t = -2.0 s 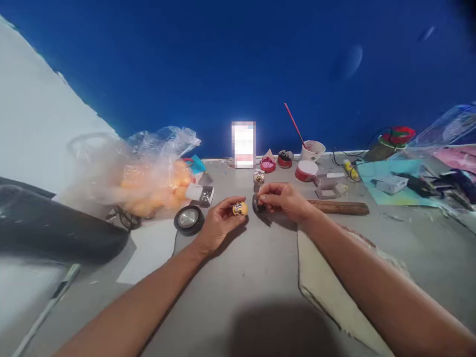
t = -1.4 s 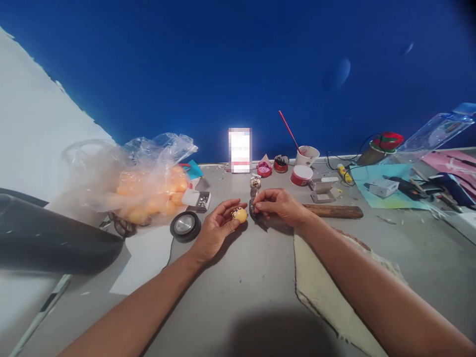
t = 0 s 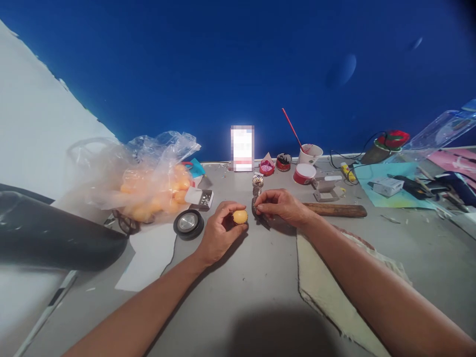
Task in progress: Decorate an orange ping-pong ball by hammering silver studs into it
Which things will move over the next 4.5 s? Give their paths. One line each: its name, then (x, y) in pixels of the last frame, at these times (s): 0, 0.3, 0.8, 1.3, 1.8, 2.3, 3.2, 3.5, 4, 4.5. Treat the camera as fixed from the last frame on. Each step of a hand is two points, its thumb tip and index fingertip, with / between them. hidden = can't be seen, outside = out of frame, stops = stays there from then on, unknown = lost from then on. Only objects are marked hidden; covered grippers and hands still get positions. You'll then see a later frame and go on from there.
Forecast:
left hand: (248, 225)/(245, 210) (250, 227)/(245, 205) (247, 219)/(240, 206) (245, 216)/(239, 208) (245, 219)/(243, 212) (244, 221)/(243, 213) (243, 224)/(243, 217) (250, 223)/(247, 211) (247, 221)/(247, 207) (245, 218)/(240, 207)
right hand: (256, 209)/(256, 207) (255, 209)/(255, 208) (252, 211)/(253, 210) (248, 214)/(250, 213) (247, 218)/(247, 217) (245, 221)/(246, 220) (244, 225)/(245, 224) (245, 222)/(246, 221) (245, 221)/(247, 221) (244, 215)/(246, 214)

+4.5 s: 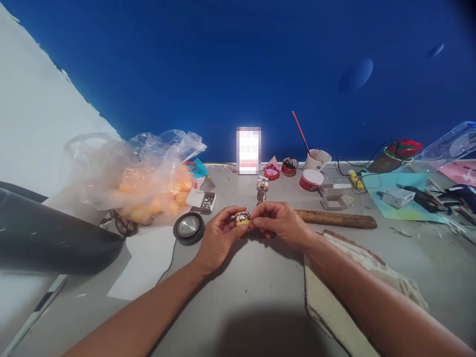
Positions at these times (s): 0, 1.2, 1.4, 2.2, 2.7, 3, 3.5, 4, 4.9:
left hand: (251, 225)/(245, 212) (240, 215)/(242, 207) (239, 214)/(243, 206) (250, 224)/(243, 210) (249, 225)/(241, 211) (252, 228)/(242, 213) stops
right hand: (250, 222)/(251, 220) (257, 212)/(259, 213) (254, 214)/(256, 215) (252, 216)/(255, 218) (251, 219)/(253, 218) (249, 221)/(251, 221) stops

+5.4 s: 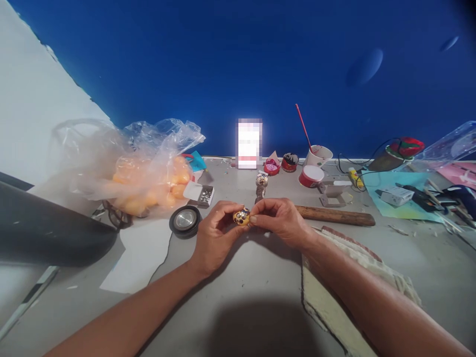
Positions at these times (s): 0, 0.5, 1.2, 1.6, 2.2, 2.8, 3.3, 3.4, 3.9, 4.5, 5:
studded orange ping-pong ball: (242, 216) (250, 230) (238, 213) (239, 216) (240, 216) stops
left hand: (250, 225)/(245, 211) (252, 233)/(250, 221) (242, 220)/(243, 206) (245, 222)/(244, 210) (246, 222)/(246, 212) (246, 222)/(246, 212) (248, 225)/(247, 213) (249, 226)/(247, 213) (249, 224)/(246, 207) (250, 221)/(249, 209) (248, 223)/(245, 208)
right hand: (249, 221)/(249, 221) (251, 215)/(253, 217) (253, 211)/(254, 216) (246, 216)/(250, 220) (246, 220)/(249, 221) (245, 219)/(250, 222) (246, 222)/(250, 224) (249, 220)/(252, 223) (249, 215)/(254, 217) (248, 227)/(248, 217) (246, 228)/(240, 216)

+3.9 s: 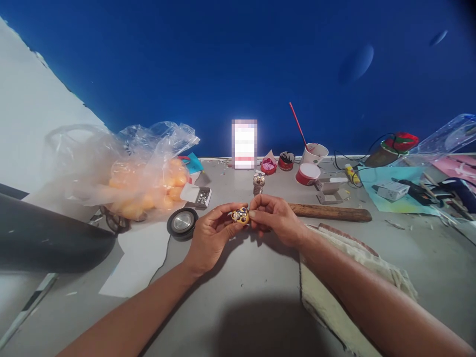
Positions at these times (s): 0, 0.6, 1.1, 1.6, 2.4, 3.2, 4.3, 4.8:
studded orange ping-pong ball: (241, 216) (236, 219) (240, 219) (239, 219) (225, 221) (231, 215) (235, 214) (236, 216)
claw hammer with wooden handle: (310, 211) (310, 211) (310, 211) (310, 211) (310, 211) (314, 212) (292, 204) (292, 208)
left hand: (246, 224)/(242, 208) (247, 221)/(246, 209) (244, 223)/(241, 208) (246, 222)/(243, 207) (229, 205)/(233, 216) (244, 222)/(239, 208) (245, 221)/(242, 211) (247, 221)/(243, 210)
right hand: (245, 215)/(251, 216) (245, 227)/(245, 217) (244, 228)/(237, 216) (242, 226)/(238, 215) (248, 213)/(247, 215) (270, 214)/(273, 204) (258, 206)/(260, 199) (257, 208)/(260, 201)

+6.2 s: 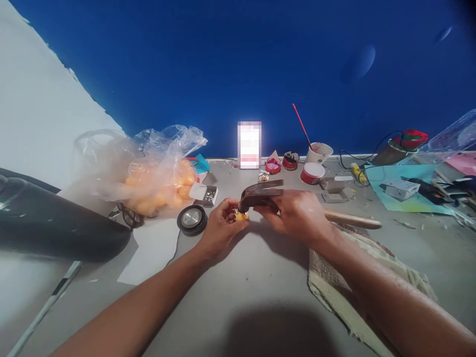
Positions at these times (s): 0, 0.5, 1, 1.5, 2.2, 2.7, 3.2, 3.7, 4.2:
studded orange ping-pong ball: (242, 215) (243, 213) (244, 216) (242, 215) (232, 212) (238, 224) (241, 227) stops
claw hammer with wooden handle: (296, 205) (293, 201) (295, 202) (297, 207) (308, 199) (310, 210) stops
left hand: (253, 222)/(244, 210) (253, 220)/(245, 211) (254, 223)/(246, 211) (252, 219)/(243, 208) (237, 205)/(238, 207) (246, 224)/(248, 226) (250, 228)/(250, 228) (250, 230)/(252, 235) (252, 231)/(254, 236)
right hand: (261, 204)/(266, 202) (261, 202)/(267, 201) (260, 203)/(268, 202) (260, 205)/(269, 206) (269, 210)/(266, 204) (264, 202)/(267, 203) (213, 192)/(207, 189) (208, 190)/(204, 189) (201, 196)/(200, 188)

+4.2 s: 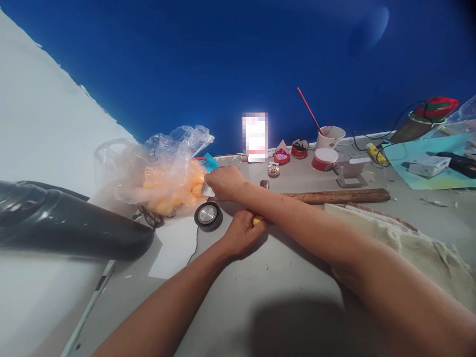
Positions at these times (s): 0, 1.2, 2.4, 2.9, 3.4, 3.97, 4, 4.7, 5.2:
studded orange ping-pong ball: (258, 221) (251, 202) (255, 201) (256, 203) (257, 204) (257, 204) (257, 205) stops
left hand: (268, 222)/(270, 226) (264, 208)/(258, 195) (260, 205)/(258, 190) (263, 207)/(258, 194) (264, 209)/(259, 195) (265, 211)/(259, 198) (265, 211)/(259, 198) (270, 213)/(258, 200) (270, 216)/(257, 204)
right hand: (213, 192)/(212, 186) (270, 192)/(272, 194) (267, 201)/(266, 200) (265, 204)/(266, 201) (265, 205)/(265, 203) (265, 207)/(266, 206) stops

